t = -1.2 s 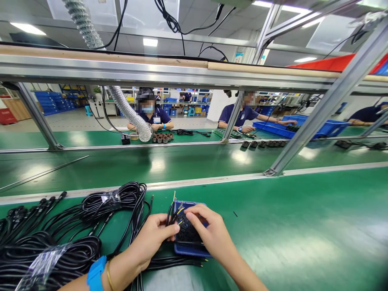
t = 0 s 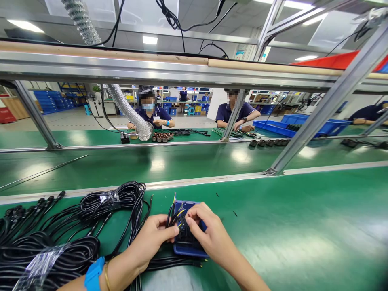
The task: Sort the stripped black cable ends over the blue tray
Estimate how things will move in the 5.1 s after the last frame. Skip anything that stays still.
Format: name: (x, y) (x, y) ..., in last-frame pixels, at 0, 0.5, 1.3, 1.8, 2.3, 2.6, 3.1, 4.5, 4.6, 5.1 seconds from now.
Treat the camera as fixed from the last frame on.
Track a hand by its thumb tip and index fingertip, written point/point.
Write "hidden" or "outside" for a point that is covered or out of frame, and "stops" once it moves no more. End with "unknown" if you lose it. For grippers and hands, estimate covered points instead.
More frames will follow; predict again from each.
bunch of black cables with stripped ends: (173, 217) (173, 218) (173, 219) (171, 220) (177, 238) (171, 223) (176, 217) (177, 210) stops
left hand: (184, 229)/(179, 232) (183, 230)/(179, 231) (183, 232)/(179, 232) (179, 239)/(178, 229) (183, 258)/(183, 255) (181, 233)/(178, 234) (184, 222)/(181, 222) (191, 211)/(188, 218) (191, 211)/(187, 219) (195, 213)/(191, 219)
right hand: (188, 218)/(187, 225) (186, 215)/(183, 216) (186, 216)/(183, 219) (183, 228)/(179, 228) (216, 192)/(216, 192) (213, 191)/(216, 190) (192, 232)/(187, 236) (205, 210)/(203, 217) (205, 209)/(203, 217) (203, 212)/(204, 221)

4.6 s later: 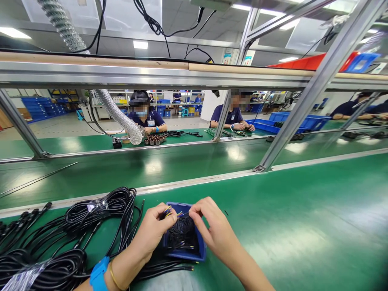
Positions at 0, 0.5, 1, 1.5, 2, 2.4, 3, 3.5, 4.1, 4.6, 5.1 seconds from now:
bunch of black cables with stripped ends: (165, 215) (166, 216) (166, 216) (166, 217) (166, 217) (167, 217) (166, 218) (157, 207) (167, 216) stops
left hand: (179, 214)/(176, 223) (182, 216)/(179, 222) (181, 215)/(177, 223) (183, 218)/(178, 224) (183, 218)/(179, 223) (184, 218)/(181, 222) (179, 223)/(173, 221) (166, 206)/(166, 200) (179, 225)/(176, 219) (178, 229)/(173, 220) (176, 228)/(170, 220)
right hand: (192, 212)/(191, 219) (191, 215)/(192, 223) (193, 210)/(193, 217) (189, 212)/(189, 219) (189, 214)/(188, 221) (194, 211)/(191, 217) (182, 221)/(180, 224) (187, 227)/(186, 234) (180, 218)/(179, 224) (185, 214)/(182, 221) (183, 214)/(182, 222)

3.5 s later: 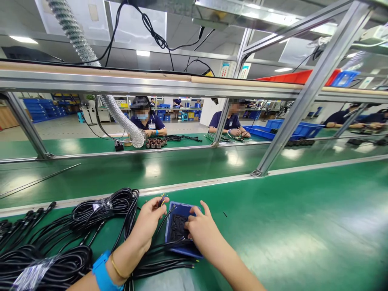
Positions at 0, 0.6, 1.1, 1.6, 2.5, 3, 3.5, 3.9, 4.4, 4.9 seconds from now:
bunch of black cables with stripped ends: (160, 207) (170, 215) (169, 216) (168, 215) (167, 218) (166, 215) stops
left hand: (169, 206)/(169, 200) (181, 223)/(178, 218) (180, 227)/(176, 219) (179, 226)/(173, 219) (181, 232)/(174, 225) (180, 226)/(175, 219) (179, 226)/(175, 220) (180, 226)/(175, 220) (180, 225)/(174, 220) (179, 224)/(172, 220)
right hand: (187, 228)/(186, 234) (182, 217)/(180, 223) (187, 214)/(184, 220) (185, 214)/(184, 221) (182, 221)/(182, 230) (184, 225)/(182, 229) (189, 209)/(186, 212) (188, 212)/(185, 215) stops

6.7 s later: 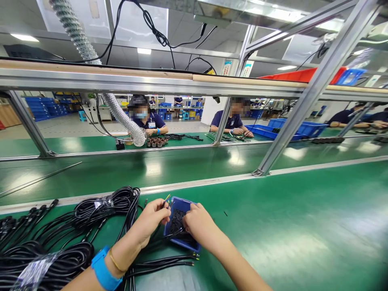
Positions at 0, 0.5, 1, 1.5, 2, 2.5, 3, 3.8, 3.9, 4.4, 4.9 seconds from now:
bunch of black cables with stripped ends: (162, 209) (165, 211) (164, 211) (164, 212) (165, 212) (165, 212) (166, 213) (168, 215) (169, 213) (169, 214) (162, 211)
left hand: (173, 211)/(169, 212) (180, 214)/(174, 220) (180, 213)/(174, 217) (181, 214)/(176, 218) (180, 213)/(175, 218) (181, 214)/(176, 219) (182, 215)/(178, 220) (180, 222)/(179, 222) (180, 221)/(177, 216) (181, 223)/(167, 219) (171, 209)/(167, 209)
right hand: (186, 221)/(186, 229) (185, 216)/(180, 217) (189, 211)/(186, 213) (188, 214)/(185, 219) (183, 214)/(180, 218) (189, 211)/(183, 214) (192, 211)/(181, 202) (187, 220)/(176, 213) (186, 219)/(177, 213) (178, 221)/(175, 214) (186, 219)/(185, 220)

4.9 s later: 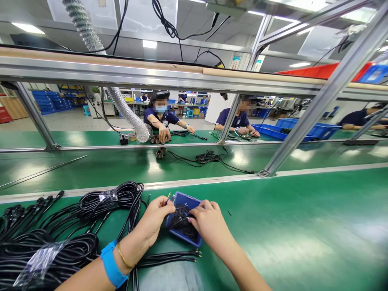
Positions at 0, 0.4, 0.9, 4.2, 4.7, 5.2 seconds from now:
bunch of black cables with stripped ends: (166, 207) (171, 209) (175, 212) (178, 214) (178, 216) (175, 213)
left hand: (175, 205)/(170, 205) (178, 202)/(176, 207) (186, 211)/(182, 215) (191, 217)/(183, 222) (188, 217)/(183, 219) (183, 218)/(181, 211)
right hand: (189, 216)/(188, 217) (192, 213)/(190, 221) (196, 206)/(190, 204) (190, 205)/(185, 207) (192, 206)/(189, 211) (187, 214)/(184, 216)

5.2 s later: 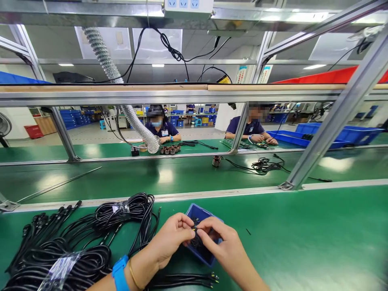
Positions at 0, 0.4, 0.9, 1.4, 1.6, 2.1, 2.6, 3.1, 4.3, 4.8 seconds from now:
bunch of black cables with stripped ends: (188, 228) (187, 228) (188, 231) (190, 238) (190, 235) (190, 238) (170, 240) (173, 239) (175, 246) (171, 236)
small blue parts tray: (203, 234) (203, 234) (203, 234) (203, 234) (203, 234) (203, 234) (203, 234) (203, 234) (210, 212) (217, 212)
bunch of black cables with stripped ends: (182, 280) (182, 280) (182, 280) (182, 280) (182, 280) (182, 280) (182, 280) (182, 280) (176, 257) (173, 238)
left hand: (196, 235)/(194, 227) (193, 236)/(188, 224) (195, 239)/(188, 227) (200, 244)/(191, 234) (196, 240)/(190, 230) (193, 246)/(190, 231) (169, 226)/(165, 218) (172, 257)/(169, 236) (179, 287)/(173, 248) (167, 258)/(172, 238)

